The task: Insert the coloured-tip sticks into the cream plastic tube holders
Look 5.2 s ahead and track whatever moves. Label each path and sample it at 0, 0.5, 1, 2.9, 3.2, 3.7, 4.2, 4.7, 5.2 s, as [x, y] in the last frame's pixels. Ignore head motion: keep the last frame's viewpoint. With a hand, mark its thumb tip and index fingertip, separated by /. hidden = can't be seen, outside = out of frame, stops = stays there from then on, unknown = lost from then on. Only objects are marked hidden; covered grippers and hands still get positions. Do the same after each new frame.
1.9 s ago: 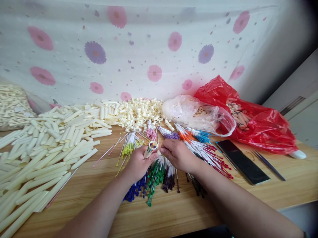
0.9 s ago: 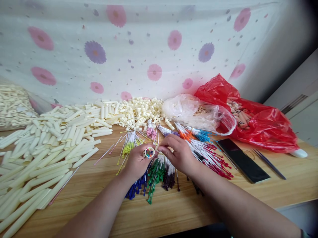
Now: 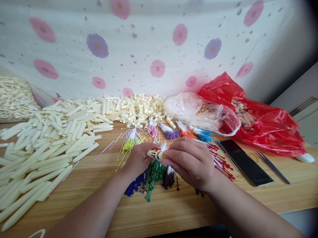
cream tube holder filled with coloured sticks: [153, 154] [154, 153] [158, 149] hidden hidden hidden hidden hidden hidden
small cream cap: [161, 155] [161, 149] [165, 139] hidden hidden hidden hidden hidden hidden
cream plastic tube holder: hidden hidden hidden hidden hidden [89, 153] [89, 153] [133, 135] [155, 145]
left hand: [157, 153]/[160, 154] [158, 153]/[155, 159] [166, 156]/[162, 159] [147, 140]/[148, 142] [157, 152]/[154, 160] [152, 153]/[151, 160] [145, 154]/[147, 161] [131, 138]/[126, 128] [156, 149]/[157, 143]
right hand: [163, 162]/[163, 160] [163, 151]/[164, 153] [162, 147]/[164, 137] unknown

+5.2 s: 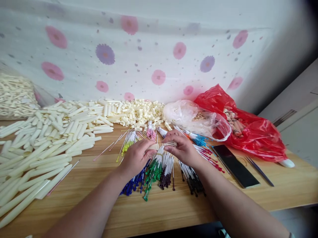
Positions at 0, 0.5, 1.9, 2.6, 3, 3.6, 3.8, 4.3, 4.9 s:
cream plastic tube holder: [154, 147] [155, 150] [158, 150] [166, 160] [167, 162] [167, 159] [167, 160] [159, 155] [158, 150]
left hand: [155, 150]/[156, 145] [157, 153]/[157, 149] [157, 152]/[157, 151] [168, 162]/[164, 163] [168, 164]/[163, 166] [167, 162]/[166, 163] [168, 162]/[166, 166] [167, 156]/[164, 160] [161, 152]/[162, 154]
right hand: [164, 149]/[164, 144] [163, 152]/[162, 146] [165, 144]/[172, 152] [176, 133]/[163, 128] [173, 137]/[161, 134] [171, 136]/[162, 132] [171, 135]/[162, 133] [164, 157]/[162, 153] [162, 147]/[164, 149]

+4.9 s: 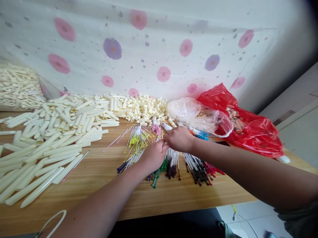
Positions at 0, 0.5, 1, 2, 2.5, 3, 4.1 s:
cream plastic tube holder: [164, 143] [167, 146] [169, 144] [166, 142] [165, 141] [166, 141] [162, 135]
left hand: [168, 144]/[168, 147] [170, 142]/[169, 152] [171, 144]/[166, 152] [169, 144]/[166, 149] [167, 143]/[165, 148] [169, 144]/[165, 148] [163, 141]/[161, 145]
right hand: [169, 140]/[170, 142] [170, 134]/[173, 136] [169, 135]/[172, 137] [169, 139]/[169, 138] [170, 138]/[170, 137] [170, 137]/[171, 137] [153, 117]/[152, 116]

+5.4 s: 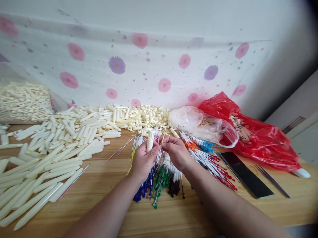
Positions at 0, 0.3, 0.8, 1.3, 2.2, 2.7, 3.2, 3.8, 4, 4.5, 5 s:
cream plastic tube holder: [150, 141] [158, 144] [156, 143] [165, 154] [166, 152] [169, 151] [167, 148] [142, 133] [135, 133] [135, 134] [126, 131]
yellow-tipped stick: [162, 140] [168, 146] [164, 154] [211, 147] [174, 146] [173, 149] hidden hidden hidden hidden hidden
left hand: [160, 145]/[157, 147] [167, 152]/[165, 151] [167, 151]/[164, 153] [164, 158]/[169, 161] [165, 153]/[167, 152] [165, 153]/[166, 150] [162, 151]/[164, 149] [142, 135]/[145, 139] [144, 136]/[140, 138] [143, 136]/[141, 138] [136, 133]/[134, 136]
right hand: [161, 146]/[164, 147] [169, 144]/[171, 144] [166, 147]/[167, 143] [226, 147]/[230, 143] [179, 148]/[175, 149] [180, 148]/[179, 151] [176, 145]/[176, 149] [180, 133]/[176, 133] [167, 142]/[165, 144] [168, 142]/[166, 142] [169, 138]/[168, 140]

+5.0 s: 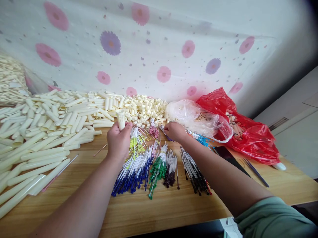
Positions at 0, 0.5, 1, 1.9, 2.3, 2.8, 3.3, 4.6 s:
cream plastic tube holder: [121, 121] [133, 133] [126, 126] [128, 124] [127, 124] [124, 123] [133, 126] [155, 152]
pink-tipped stick: hidden hidden hidden hidden hidden [149, 131] [149, 137] [185, 152]
left hand: [132, 123]/[130, 126] [142, 130]/[142, 133] [137, 126]/[137, 128] [138, 127]/[137, 128] [136, 126]/[135, 128] [134, 125]/[132, 127] [149, 130]/[145, 130] [165, 150]/[164, 155]
right hand: [165, 131]/[165, 133] [144, 145]/[145, 140] [158, 137]/[158, 137] [155, 137]/[153, 137] [152, 136]/[152, 135] [153, 137]/[156, 140] [154, 147]/[157, 149] [202, 162]/[200, 160]

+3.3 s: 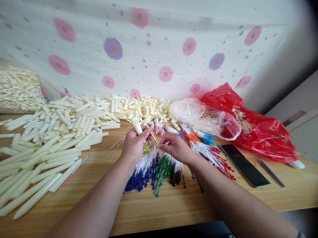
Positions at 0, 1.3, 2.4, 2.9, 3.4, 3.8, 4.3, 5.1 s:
cream plastic tube holder: [137, 126] [159, 151] [166, 140] [166, 140] [165, 138] [162, 134] [154, 128] [149, 132]
pink-tipped stick: [153, 136] [188, 149] [171, 140] hidden hidden hidden hidden hidden
left hand: [153, 129]/[149, 130] [169, 148]/[169, 153] [165, 144]/[164, 138] [165, 142]/[163, 138] [164, 141]/[161, 137] [161, 137]/[160, 139] [154, 132]/[154, 137] [164, 138]/[161, 139]
right hand: [159, 146]/[162, 148] [205, 159]/[202, 156] [176, 141]/[176, 142] [176, 139]/[176, 142] [175, 136]/[176, 139] [184, 126]/[179, 126] [176, 134]/[174, 133] [174, 140]/[174, 137]

